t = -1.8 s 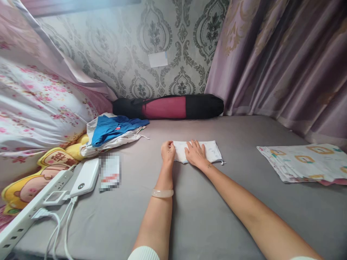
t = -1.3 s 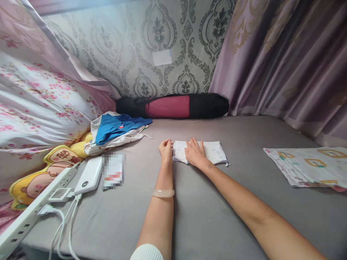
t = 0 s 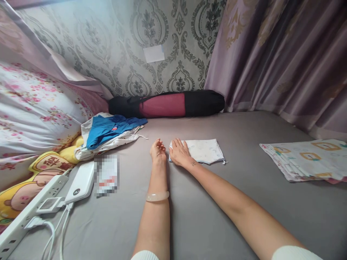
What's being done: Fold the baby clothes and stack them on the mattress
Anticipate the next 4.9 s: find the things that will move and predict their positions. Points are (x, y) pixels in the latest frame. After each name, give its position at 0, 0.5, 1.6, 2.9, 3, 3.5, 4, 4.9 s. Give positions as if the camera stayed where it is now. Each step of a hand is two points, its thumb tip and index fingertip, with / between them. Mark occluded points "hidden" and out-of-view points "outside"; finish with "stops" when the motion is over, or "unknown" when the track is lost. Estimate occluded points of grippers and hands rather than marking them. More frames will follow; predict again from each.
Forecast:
right hand: (170, 148)/(172, 141) (168, 149)/(170, 142) (188, 145)/(191, 138) (197, 146)/(200, 141) (198, 146)/(200, 141) (201, 146)/(203, 141) (206, 144)/(209, 139) unknown

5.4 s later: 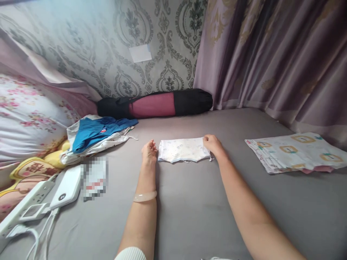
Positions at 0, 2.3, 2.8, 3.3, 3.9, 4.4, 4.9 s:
folded white baby garment: (184, 149) (283, 138) (311, 144) (302, 147) (296, 148) (292, 150) (292, 150)
left hand: (154, 141)/(152, 141) (257, 137)/(248, 138) (293, 145)/(280, 147) unknown

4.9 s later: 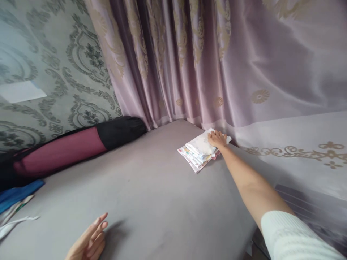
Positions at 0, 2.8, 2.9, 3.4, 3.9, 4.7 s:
blue Pepsi T-shirt: (18, 194) (18, 194) (18, 194) (18, 194) (18, 194) outside
left hand: (101, 222)/(104, 215) (88, 224)/(85, 228) (85, 226)/(82, 230) outside outside outside
right hand: (210, 133)/(211, 133) (148, 176)/(148, 179) (134, 185)/(135, 189) (104, 210)/(107, 214) stops

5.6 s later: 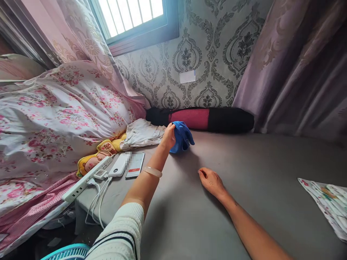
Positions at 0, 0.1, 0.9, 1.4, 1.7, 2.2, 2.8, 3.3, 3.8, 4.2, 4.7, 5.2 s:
blue Pepsi T-shirt: (181, 137) (186, 139) (212, 156) (225, 171) (222, 174) (222, 174) (231, 168) (234, 168) (229, 171) (230, 172) (223, 165) (221, 151)
left hand: (179, 124)/(177, 125) (184, 124)/(181, 126) (209, 143)/(206, 134) (218, 152)/(214, 150) (223, 157)/(219, 155) (222, 155)/(220, 154) (218, 173)/(212, 170) (211, 165)/(210, 165) (200, 161)/(200, 159) (208, 159)/(207, 157) (199, 142)/(197, 142) (187, 115)/(183, 112)
right hand: (200, 171)/(198, 174) (203, 167)/(201, 165) (264, 143)/(261, 152) (254, 170)/(260, 177) (239, 158)/(232, 155) (230, 157)/(226, 159) (251, 149)/(250, 152) (258, 147)/(256, 149) (249, 153)/(248, 156) (250, 153)/(248, 156) (249, 157)/(245, 158) (281, 122)/(267, 120)

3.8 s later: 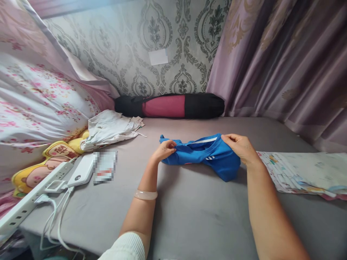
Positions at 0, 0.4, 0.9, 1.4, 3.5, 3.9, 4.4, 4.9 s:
blue Pepsi T-shirt: (204, 155) (205, 156) (199, 151) (194, 142) (187, 122) (206, 153) (197, 134) (192, 119)
left hand: (177, 150)/(177, 147) (185, 147)/(184, 145) (173, 131)/(172, 131) (148, 99)/(146, 97) unknown
right hand: (220, 136)/(219, 138) (221, 136)/(219, 139) (220, 141)/(216, 141) (247, 102)/(235, 102) (256, 70)/(247, 77) (260, 85)/(241, 92) (271, 76)/(249, 85) (240, 68)/(238, 71)

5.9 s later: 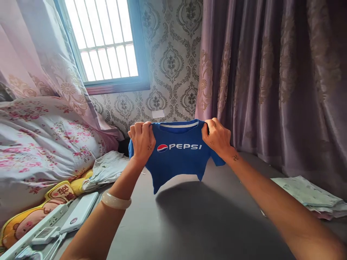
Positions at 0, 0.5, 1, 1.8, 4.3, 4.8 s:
blue Pepsi T-shirt: (178, 153) (178, 177) (190, 217) (191, 217) (189, 207) (190, 208)
left hand: (152, 128)/(152, 125) (130, 132)/(134, 126) (162, 163)/(162, 163) (169, 167)/(168, 168) (155, 170)/(152, 168) (163, 167)/(164, 166)
right hand: (206, 124)/(204, 125) (217, 125)/(214, 127) (200, 160)/(199, 162) (193, 167)/(192, 168) unknown

